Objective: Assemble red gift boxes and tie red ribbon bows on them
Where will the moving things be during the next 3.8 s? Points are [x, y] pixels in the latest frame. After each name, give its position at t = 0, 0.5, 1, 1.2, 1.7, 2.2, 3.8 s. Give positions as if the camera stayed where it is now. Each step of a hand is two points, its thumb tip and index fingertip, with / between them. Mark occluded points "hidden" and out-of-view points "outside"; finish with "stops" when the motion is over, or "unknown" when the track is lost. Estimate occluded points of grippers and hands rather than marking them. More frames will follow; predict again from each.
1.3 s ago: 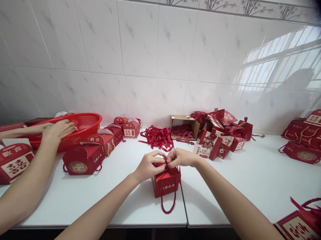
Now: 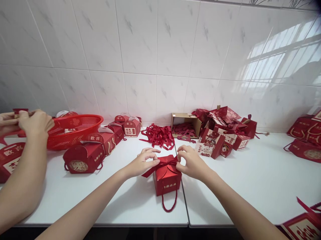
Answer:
red gift box with cord handle: [168, 177] [166, 176] [166, 177] [166, 176] [166, 176] [190, 182] [254, 155]
red satin ribbon: [166, 162] [166, 161] [166, 163] [166, 163] [166, 163] [190, 169] [260, 146]
left hand: [160, 160]/[156, 167] [156, 159]/[152, 166] [154, 162]/[150, 168] [155, 161]/[150, 168] [156, 166]/[151, 171] [150, 161]/[148, 158] [149, 147]/[147, 142]
right hand: [179, 163]/[179, 165] [179, 161]/[181, 165] [182, 164]/[185, 166] [182, 165]/[184, 165] [175, 189]/[174, 153] [199, 198]/[199, 162] unknown

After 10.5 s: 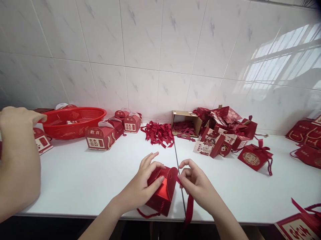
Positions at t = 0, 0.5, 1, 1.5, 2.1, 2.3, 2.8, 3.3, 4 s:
red satin ribbon: [188, 200] [183, 199] [184, 174] [167, 171] [158, 168] [163, 171] [166, 171] [171, 174] [166, 171]
left hand: [162, 178]/[166, 172] [165, 172]/[168, 178] [160, 172]/[159, 159] [152, 176]/[153, 160] [151, 164]/[153, 172] [148, 164]/[152, 170] [148, 163]/[148, 167] [155, 167]/[147, 179] [147, 169]/[142, 174]
right hand: [178, 173]/[180, 171] [172, 173]/[170, 166] [202, 161]/[199, 157] [161, 167]/[159, 173] [155, 168]/[152, 173] [170, 162]/[168, 158] [181, 181]/[182, 193] [184, 170]/[186, 173] [191, 167]/[198, 174]

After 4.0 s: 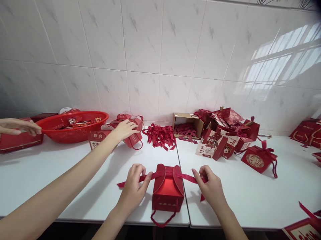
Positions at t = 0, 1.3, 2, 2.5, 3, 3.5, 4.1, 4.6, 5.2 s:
red satin ribbon: [170, 174] [170, 172] [175, 168] [177, 137] [168, 148] [165, 145] [168, 170] [169, 177] [170, 177]
left hand: [151, 173]/[146, 178] [137, 146]/[138, 143] [164, 131]/[163, 129] [176, 142]/[174, 146] [163, 142]/[167, 150] [160, 150]/[174, 150] [116, 177]/[118, 165] [145, 175]/[142, 175] [159, 170]/[153, 174]
right hand: [195, 170]/[201, 177] [205, 157]/[204, 154] [199, 123]/[192, 122] [182, 137]/[173, 136] [179, 148]/[167, 149] [180, 147]/[170, 146] [220, 172]/[214, 166] [199, 175]/[194, 169] [183, 173]/[194, 174]

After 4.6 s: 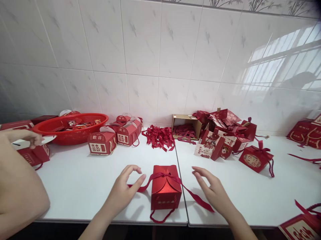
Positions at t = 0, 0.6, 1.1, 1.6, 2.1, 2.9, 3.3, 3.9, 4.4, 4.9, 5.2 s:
red gift box with cord handle: [166, 188] [166, 186] [167, 195] [167, 190] [166, 192] [169, 185] [172, 183] [174, 191] [174, 194] stops
red satin ribbon: [167, 176] [169, 176] [168, 182] [171, 171] [167, 171] [169, 170] [174, 171] [177, 175] [175, 176] [171, 177] [171, 178]
left hand: [144, 174]/[141, 175] [157, 169]/[152, 173] [156, 185]/[158, 192] [169, 168]/[172, 178] [164, 172]/[167, 180] [161, 174]/[168, 168] [166, 179]/[174, 171] [170, 178]/[178, 180] [168, 176]/[171, 182] [165, 172]/[161, 183] [164, 173]/[158, 182]
right hand: [197, 173]/[192, 168] [181, 172]/[191, 173] [187, 181]/[189, 189] [180, 170]/[177, 176] [172, 172]/[171, 182] [170, 174]/[167, 179] [178, 177]/[176, 178] [183, 183]/[185, 181] [182, 182]/[181, 183] [185, 177]/[185, 178] [187, 177]/[188, 178]

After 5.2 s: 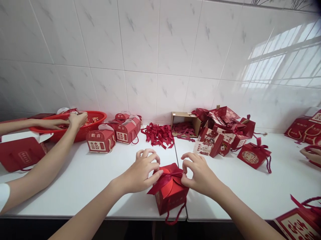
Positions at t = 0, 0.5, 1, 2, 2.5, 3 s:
red gift box with cord handle: [171, 190] [174, 193] [178, 189] [205, 157] [214, 142] [215, 136]
red satin ribbon: [170, 175] [177, 180] [180, 176] [208, 149] [215, 136] [218, 130]
left hand: [163, 171]/[157, 179] [167, 175]/[160, 180] [167, 175]/[164, 181] [166, 194]/[169, 176] unknown
right hand: [186, 175]/[187, 176] [197, 182]/[183, 173] [197, 177]/[191, 172] [208, 163]/[219, 150] [211, 144]/[229, 140] [231, 146]/[249, 143]

